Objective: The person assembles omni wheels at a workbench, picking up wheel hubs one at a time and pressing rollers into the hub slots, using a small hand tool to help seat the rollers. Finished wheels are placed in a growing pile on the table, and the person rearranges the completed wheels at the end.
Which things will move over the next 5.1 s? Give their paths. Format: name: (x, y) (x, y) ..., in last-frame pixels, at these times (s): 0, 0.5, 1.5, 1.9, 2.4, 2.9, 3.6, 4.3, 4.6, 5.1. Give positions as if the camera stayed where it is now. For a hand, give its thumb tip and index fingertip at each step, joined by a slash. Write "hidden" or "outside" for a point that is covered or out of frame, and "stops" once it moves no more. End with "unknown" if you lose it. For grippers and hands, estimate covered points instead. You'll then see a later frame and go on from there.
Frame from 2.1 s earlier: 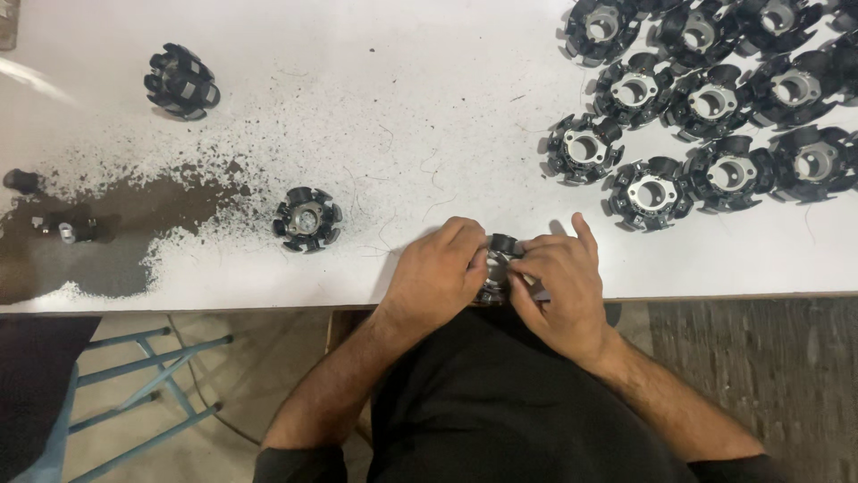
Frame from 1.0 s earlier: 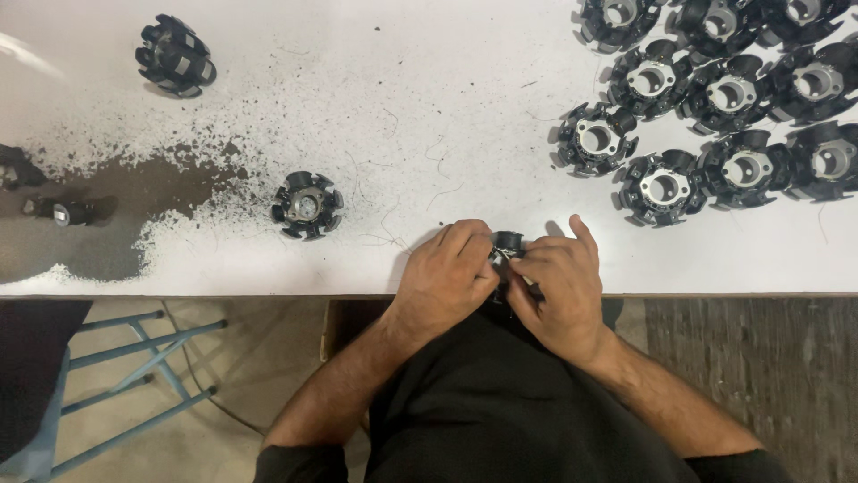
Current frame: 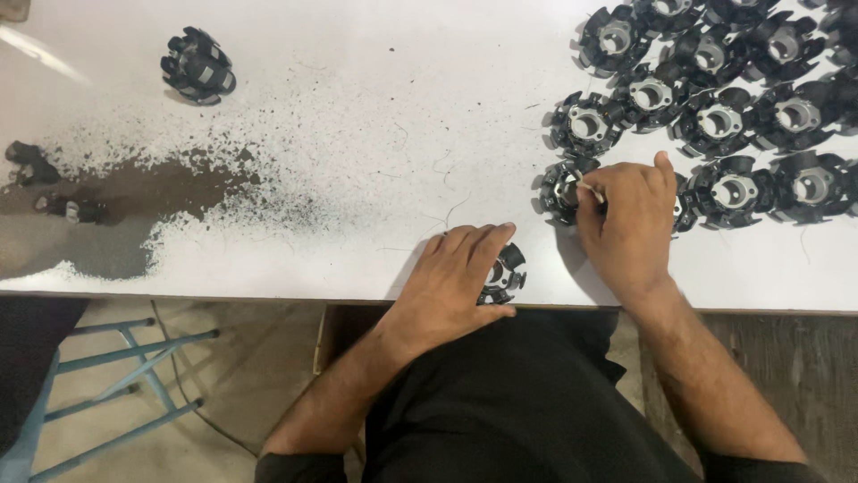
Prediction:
small blade tool with cream handle: (594, 193) (531, 282) (532, 284) (534, 285) (531, 284) (530, 286) (534, 284) (534, 283) (541, 280) (529, 279)
left hand: (510, 319)/(504, 223) (492, 276)/(485, 259) (507, 273)/(501, 263) (496, 271)/(492, 265) (499, 274)/(494, 262) (504, 281)/(499, 268) (502, 275)/(493, 261) (507, 275)/(500, 264) (499, 265)/(492, 264) (496, 268)/(492, 267)
right hand: (586, 193)/(591, 184) (523, 287)/(529, 274) (523, 282)/(528, 269) (524, 284)/(528, 271) (521, 286)/(526, 273) (521, 288)/(524, 272) (521, 284)/(530, 271) (522, 282)/(529, 268) (529, 281)/(539, 269) (523, 281)/(525, 268)

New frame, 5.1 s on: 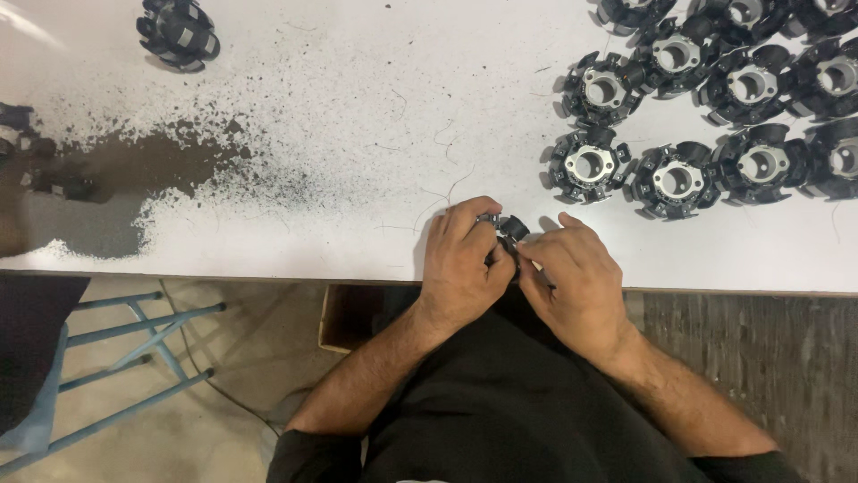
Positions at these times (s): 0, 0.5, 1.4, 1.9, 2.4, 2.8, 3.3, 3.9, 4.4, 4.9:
black wheel hub with metal centre: (499, 247) (499, 246) (500, 245) (536, 294) (530, 297) (530, 298) (516, 303) stops
small blade tool with cream handle: (531, 260) (537, 257) (582, 236) (587, 238) (584, 240) (583, 239) (583, 239) (582, 240) (581, 240) (638, 304)
left hand: (496, 248)/(491, 247) (496, 247)/(490, 247) (526, 283)/(490, 193) (564, 329)/(530, 252) (548, 329)/(535, 268) (549, 325)/(536, 272) (552, 346)/(495, 229) (546, 365)/(483, 215) (543, 360)/(477, 209) (548, 359)/(486, 213)
right hand: (524, 263)/(526, 250) (525, 261)/(534, 248) (577, 238)/(590, 231) (580, 242)/(594, 231) (575, 244)/(590, 232) (575, 244)/(590, 232) (576, 244)/(589, 234) (576, 244)/(589, 234) (575, 244)/(589, 234) (632, 302)/(659, 286)

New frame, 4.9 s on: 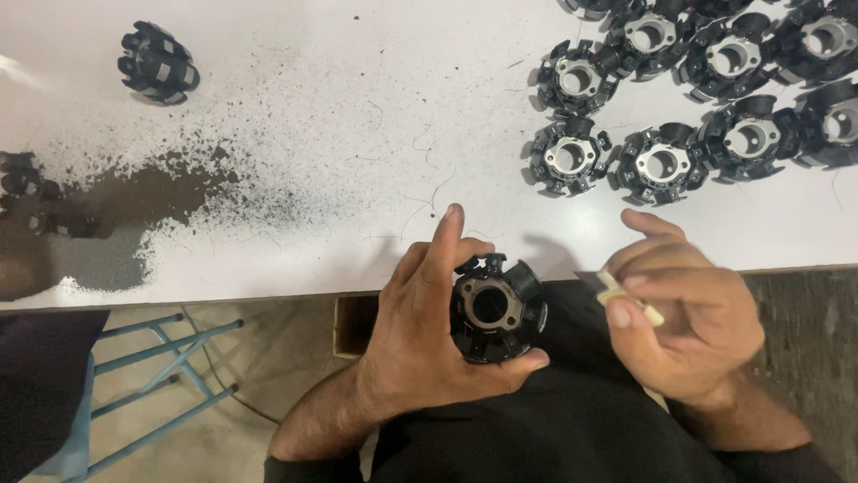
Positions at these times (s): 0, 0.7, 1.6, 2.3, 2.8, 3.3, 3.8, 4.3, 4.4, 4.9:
black wheel hub with metal centre: (493, 307) (496, 300) (492, 289) stops
small blade tool with cream handle: (619, 295) (553, 295) (513, 264) hidden hidden (510, 252) stops
left hand: (534, 358)/(452, 217) (532, 347)/(459, 209) (535, 341)/(464, 192) stops
right hand: (613, 294)/(639, 275) (534, 300)/(534, 278) (500, 262)/(507, 268) (496, 260)/(501, 262) (497, 258)/(499, 259) (495, 258)/(498, 252) stops

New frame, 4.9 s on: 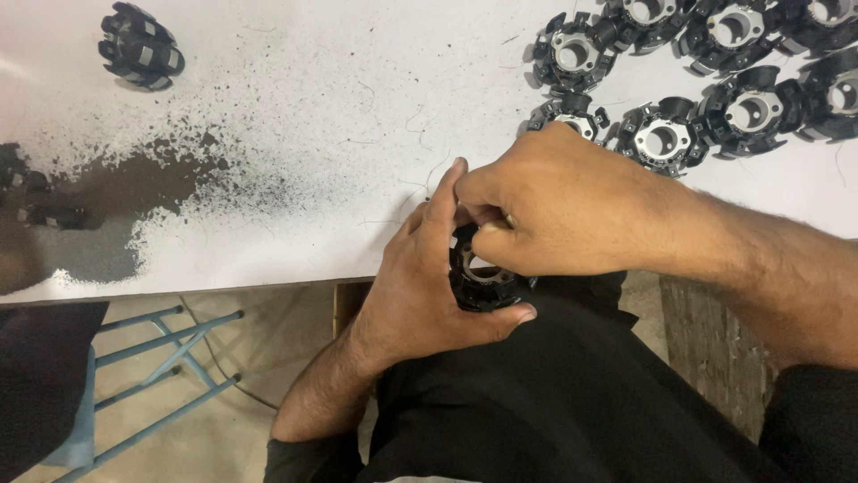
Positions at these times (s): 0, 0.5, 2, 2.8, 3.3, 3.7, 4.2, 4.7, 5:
black wheel hub with metal centre: (488, 263) (488, 265) (503, 226) stops
small blade tool with cream handle: (508, 219) (511, 218) (536, 177) (527, 245) (531, 243) (526, 245) (564, 213) (611, 199) (609, 199)
left hand: (531, 318)/(456, 162) (530, 318)/(454, 164) (486, 215)/(487, 199) (485, 225)/(483, 211) (482, 231)/(481, 214) (481, 232)/(478, 218) (441, 206)/(432, 187) (529, 265)/(497, 188) (524, 268)/(505, 197)
right hand: (491, 226)/(491, 219) (497, 219)/(488, 214) (517, 219)/(527, 193) (515, 247)/(524, 237) (519, 240)/(526, 229) (514, 245)/(522, 234) (558, 224)/(571, 211) (610, 205)/(631, 196) (608, 205)/(627, 197)

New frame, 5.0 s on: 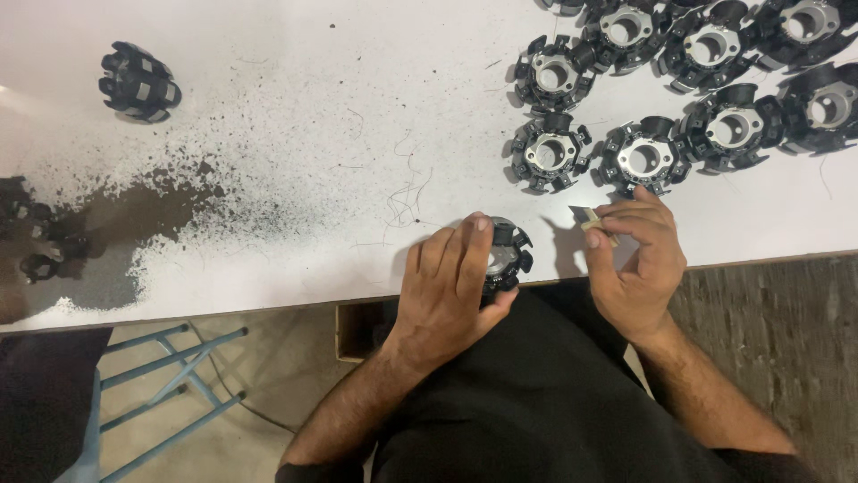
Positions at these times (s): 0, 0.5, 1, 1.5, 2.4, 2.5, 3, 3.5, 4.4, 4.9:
black wheel hub with metal centre: (550, 152) (550, 152) (550, 152) (550, 152) (550, 152) (550, 152) (550, 152) (525, 156) (564, 93) (553, 117)
black wheel hub with metal centre: (493, 255) (494, 255) (497, 259) (496, 262) (495, 268) (492, 264) (136, 251) (53, 289) (68, 266) outside
black wheel hub with metal centre: (642, 156) (642, 156) (642, 156) (642, 156) (642, 156) (642, 156) (642, 156) (633, 154) (637, 117) (639, 97)
small blade tool with cream handle: (593, 223) (591, 223) (541, 275) (538, 268) (545, 264) (544, 256) (585, 204) (531, 168) (586, 55) (556, 179)
left hand: (512, 291)/(487, 226) (512, 293)/(485, 227) (515, 302)/(475, 216) (518, 303)/(481, 217) (515, 310)/(480, 213) (515, 307)/(485, 211) (198, 249)/(78, 258) (396, 240)/(356, 159) (118, 238)/(28, 249) (19, 275)/outside
right hand: (592, 228)/(609, 221) (589, 227)/(608, 219) (534, 277)/(543, 270) (531, 269)/(537, 260) (538, 269)/(538, 257) (543, 263)/(544, 252) (598, 213)/(601, 203) (556, 185)/(536, 178) (603, 75)/(602, 70) (577, 194)/(574, 183)

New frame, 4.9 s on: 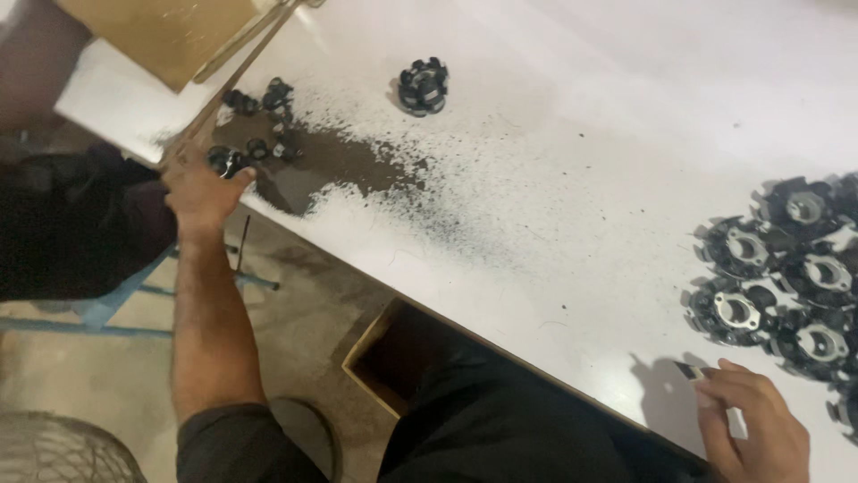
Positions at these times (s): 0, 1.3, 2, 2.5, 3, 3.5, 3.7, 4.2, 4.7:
black wheel hub with metal centre: (225, 164) (243, 174) (243, 174) hidden hidden hidden hidden hidden hidden
black wheel hub with metal centre: (422, 82) (456, 245) (600, 371) (590, 377) (595, 379) (596, 377) (594, 380) (598, 381) (599, 386)
black wheel hub with metal centre: (424, 94) (453, 261) (435, 243) stops
small blade tool with cream handle: (697, 374) (720, 412) (659, 412) (640, 417) (640, 412) (642, 418) (632, 414) (626, 418) (659, 415)
left hand: (259, 167)/(184, 125) (489, 304)/(493, 230) (611, 385)/(619, 357) (599, 383)/(604, 369) (612, 389)/(612, 374) (608, 384)/(602, 374) (599, 387)/(597, 375) (598, 384)/(602, 368) (594, 376)/(601, 343)
right hand: (710, 399)/(714, 389) (711, 428)/(725, 420) (648, 415)/(671, 407) (622, 407)/(640, 401) (628, 405)/(642, 393) (627, 408)/(647, 403) (621, 408)/(640, 402) (613, 403)/(625, 399) (649, 407)/(665, 407)

